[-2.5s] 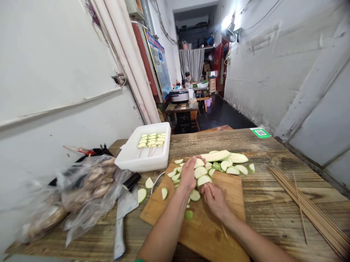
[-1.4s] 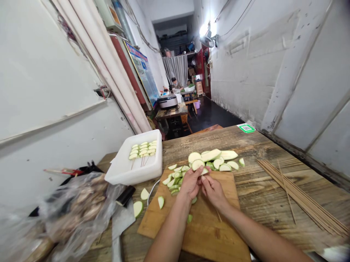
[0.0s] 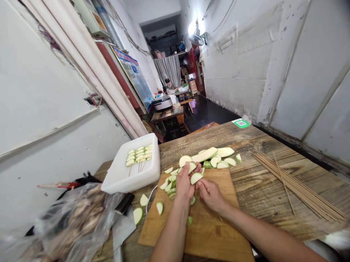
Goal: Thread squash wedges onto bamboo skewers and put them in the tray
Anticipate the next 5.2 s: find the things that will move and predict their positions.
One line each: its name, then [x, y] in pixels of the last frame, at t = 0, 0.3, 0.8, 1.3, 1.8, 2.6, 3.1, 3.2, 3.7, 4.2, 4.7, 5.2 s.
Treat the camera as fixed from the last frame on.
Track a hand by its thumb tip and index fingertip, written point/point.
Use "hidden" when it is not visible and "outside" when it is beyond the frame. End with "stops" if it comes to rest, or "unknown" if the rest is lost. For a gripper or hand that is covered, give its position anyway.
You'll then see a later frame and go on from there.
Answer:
bamboo skewer with squash wedges: [195, 175] [195, 174] [196, 175] [196, 175] [196, 175] [198, 170] [207, 162] [206, 163] [199, 170] [190, 180] [189, 184] [189, 185]
pale green squash wedge: hidden hidden hidden hidden hidden [184, 190] [183, 191] [183, 192] [175, 164] [170, 164] [168, 164] [167, 166]
left hand: [190, 163]/[193, 163] [186, 162]/[190, 161] [185, 162]/[193, 161] [186, 163]/[193, 162] [182, 161]/[192, 160] [167, 161]/[176, 157] [181, 196]/[182, 191] [182, 197]/[183, 195] [174, 167]/[171, 166] [172, 164]/[168, 160] [169, 166]/[164, 159] [164, 166]/[162, 158]
right hand: [199, 183]/[198, 191] [199, 181]/[198, 189] [199, 181]/[198, 189] [199, 182]/[198, 189] [199, 180]/[199, 188] [201, 177]/[202, 184] [209, 168]/[207, 175] [207, 170]/[206, 176] [202, 176]/[201, 184] [194, 186]/[196, 194] [192, 190]/[195, 198] [193, 192]/[196, 199]

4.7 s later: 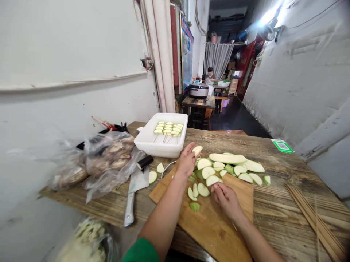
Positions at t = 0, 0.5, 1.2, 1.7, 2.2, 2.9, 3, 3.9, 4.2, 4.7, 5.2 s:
pale green squash wedge: [197, 150] [196, 151] [195, 151] [195, 152] [196, 152] [195, 154] [197, 153] [199, 152] [201, 152] [203, 153] [206, 154]
left hand: [196, 152]/[194, 143] [193, 149]/[191, 142] [192, 148]/[192, 143] [193, 148]/[194, 143] [194, 149]/[194, 144] [196, 149]/[194, 146] [197, 149]/[195, 148] [193, 148]/[198, 146] [196, 149]/[198, 146] [198, 150]/[200, 147] [202, 152]/[202, 147]

